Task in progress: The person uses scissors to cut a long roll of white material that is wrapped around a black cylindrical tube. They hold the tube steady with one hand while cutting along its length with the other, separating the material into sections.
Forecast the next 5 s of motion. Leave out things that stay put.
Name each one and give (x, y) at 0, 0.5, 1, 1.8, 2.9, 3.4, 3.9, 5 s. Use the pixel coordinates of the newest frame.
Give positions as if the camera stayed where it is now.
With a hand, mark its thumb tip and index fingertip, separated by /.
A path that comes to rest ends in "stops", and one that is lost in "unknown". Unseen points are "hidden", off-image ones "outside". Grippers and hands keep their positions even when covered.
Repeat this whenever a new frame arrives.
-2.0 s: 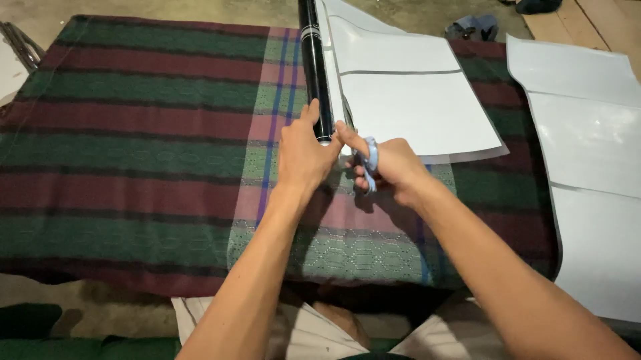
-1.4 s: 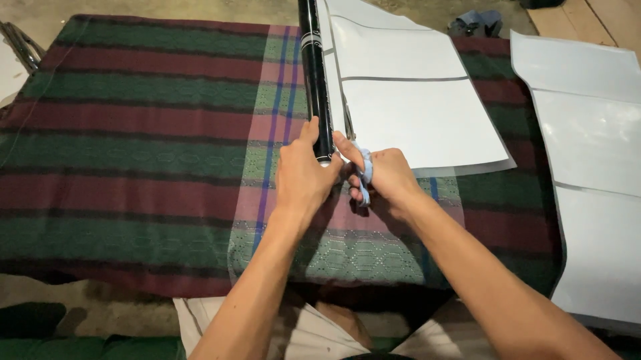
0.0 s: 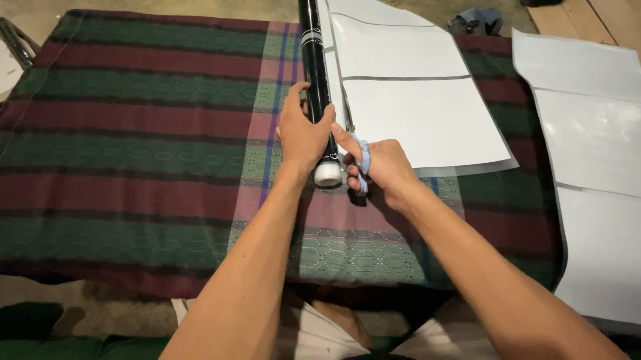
blue-handled scissors: (354, 136) (353, 128) (352, 128) (350, 117) (351, 126) (348, 133) (348, 134) (401, 93)
black printed roll: (311, 36) (311, 38) (312, 40) (310, 41) (310, 57) (313, 69) stops
white three-panel sheet: (399, 52) (399, 52) (399, 52) (399, 52) (402, 66) (405, 75) stops
left hand: (332, 109)/(309, 86) (330, 110)/(308, 87) (331, 111)/(308, 87) (332, 111)/(308, 88) (342, 141)/(309, 112) (330, 119)/(305, 104) (328, 116)/(302, 101) (331, 121)/(304, 92)
right hand: (333, 136)/(342, 161) (333, 124)/(344, 150) (331, 130)/(343, 153) (330, 112)/(341, 140) (332, 117)/(346, 154) (325, 144)/(335, 173) (326, 141)/(337, 167) (370, 126)/(416, 111)

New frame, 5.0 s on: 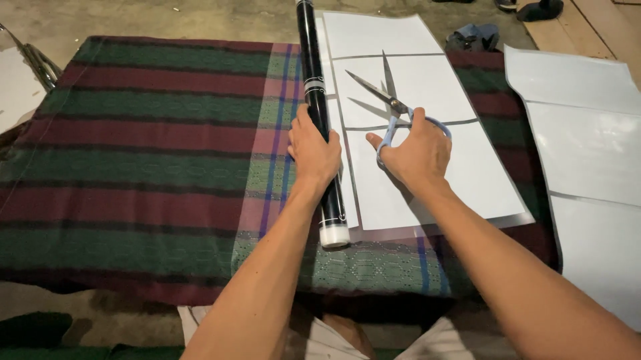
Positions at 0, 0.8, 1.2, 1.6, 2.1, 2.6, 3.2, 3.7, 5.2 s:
blue-handled scissors: (397, 106) (379, 122) (371, 174) (386, 159) (385, 170) (364, 161) (348, 142) (345, 143) (340, 125)
left hand: (330, 134)/(304, 107) (332, 133)/(309, 101) (337, 135)/(310, 102) (356, 149)/(314, 103) (336, 142)/(338, 139) (339, 139)/(339, 135) (335, 137)/(333, 130) (334, 138)/(331, 129) (327, 135)/(331, 127)
right hand: (367, 138)/(411, 122) (365, 131)/(373, 153) (364, 164)/(368, 209) (378, 153)/(378, 198) (378, 164)/(379, 204) (358, 149)/(358, 191) (334, 137)/(344, 165) (334, 139)/(340, 167) (325, 130)/(332, 150)

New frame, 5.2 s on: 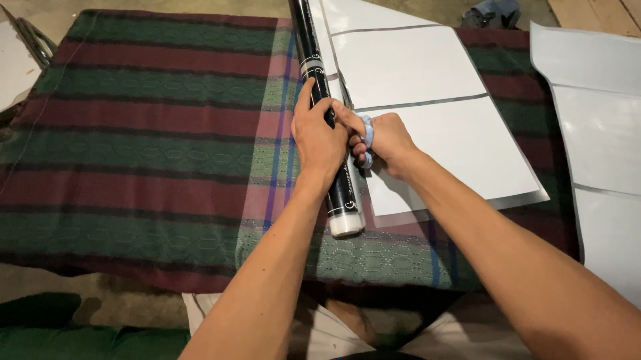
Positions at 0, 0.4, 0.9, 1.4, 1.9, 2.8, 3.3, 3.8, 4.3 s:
blue-handled scissors: (352, 110) (349, 99) (348, 94) (344, 90) (398, 74) (422, 138) (381, 151) (362, 145) (350, 125)
black printed roll: (312, 66) (313, 67) (310, 68) (309, 67) (313, 70) (314, 112) stops
white three-panel sheet: (409, 66) (409, 66) (409, 66) (409, 66) (410, 68) (422, 108) stops
left hand: (337, 121)/(340, 111) (335, 121)/(340, 111) (334, 120)/(341, 113) (335, 119)/(338, 106) (338, 131)/(318, 83) (340, 174)/(328, 135) (347, 131)/(330, 108) (339, 127)/(340, 128) (338, 125)/(337, 124)
right hand: (335, 115)/(341, 136) (330, 100)/(340, 124) (328, 95)/(337, 118) (324, 91)/(337, 115) (401, 121)/(407, 116) (387, 175)/(445, 167) (365, 150)/(373, 186) (350, 138)/(358, 179) (334, 122)/(343, 155)

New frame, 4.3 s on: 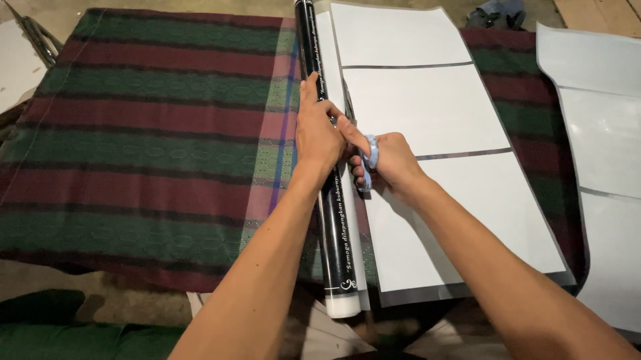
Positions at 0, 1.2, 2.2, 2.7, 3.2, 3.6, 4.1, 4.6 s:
blue-handled scissors: (355, 125) (352, 114) (350, 96) (350, 93) (345, 88) (343, 79) (346, 82) (361, 109)
black printed roll: (319, 112) (318, 114) (318, 115) (319, 114) (317, 116) (316, 115) (317, 115) (326, 138)
white three-panel sheet: (425, 107) (425, 107) (425, 107) (425, 107) (425, 107) (425, 107) (425, 107) (440, 132)
left hand: (342, 124)/(341, 124) (344, 121)/(337, 126) (337, 121)/(339, 123) (335, 118)/(339, 120) (327, 107)/(319, 76) (328, 108)/(320, 76) (331, 119)/(321, 76) (335, 139)/(338, 113)
right hand: (339, 122)/(347, 155) (333, 114)/(341, 142) (330, 87)/(343, 125) (329, 83)/(341, 121) (325, 80)/(340, 117) (323, 68)/(337, 105) (328, 71)/(338, 107) (343, 98)/(349, 136)

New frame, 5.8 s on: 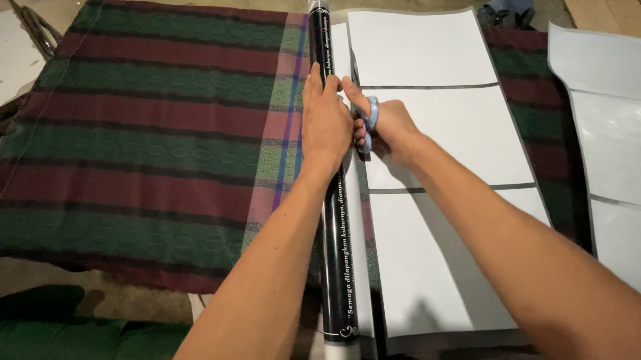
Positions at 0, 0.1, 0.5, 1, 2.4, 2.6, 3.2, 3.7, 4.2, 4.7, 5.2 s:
blue-handled scissors: (360, 94) (359, 87) (358, 85) (359, 87) (353, 67) (351, 60) (350, 57) (350, 53) (349, 47) (351, 44) (352, 35)
right hand: (339, 80)/(359, 113) (339, 72)/(359, 109) (338, 70)/(358, 110) (334, 80)/(347, 116) (334, 50)/(351, 89) (333, 42)/(347, 84) (331, 40)/(350, 79) (329, 39)/(354, 74) (327, 34)/(350, 68) (330, 38)/(344, 71) (330, 26)/(346, 63)

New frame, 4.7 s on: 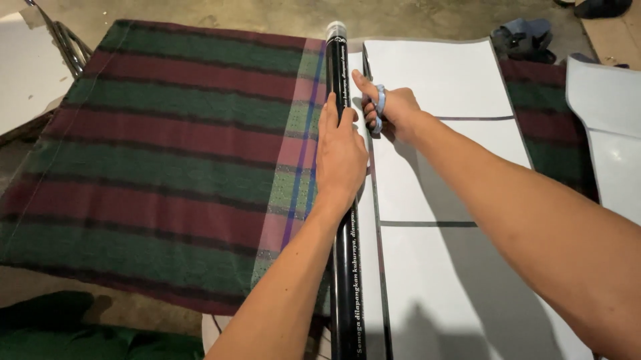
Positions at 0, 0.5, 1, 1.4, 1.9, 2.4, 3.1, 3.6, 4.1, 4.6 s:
blue-handled scissors: (370, 80) (371, 71) (369, 68) (375, 48) (457, 101) (541, 157) (580, 162) outside outside (593, 147)
white three-panel sheet: (452, 168) (452, 168) (452, 168) (452, 168) (456, 169) (458, 175) (529, 183) outside outside outside
left hand: (351, 133)/(356, 126) (351, 132)/(355, 125) (351, 131)/(356, 123) (345, 134)/(354, 121) (396, 153)/(395, 132) (411, 174)/(390, 136) (465, 139)/(456, 134) outside outside/(614, 138) (453, 128)/(443, 85)
right hand: (349, 74)/(361, 104) (350, 62)/(363, 96) (347, 66)/(361, 96) (351, 43)/(369, 75) (452, 137)/(459, 131) (521, 196)/(555, 179) (566, 221)/(597, 192) outside outside (553, 192)/(588, 185)

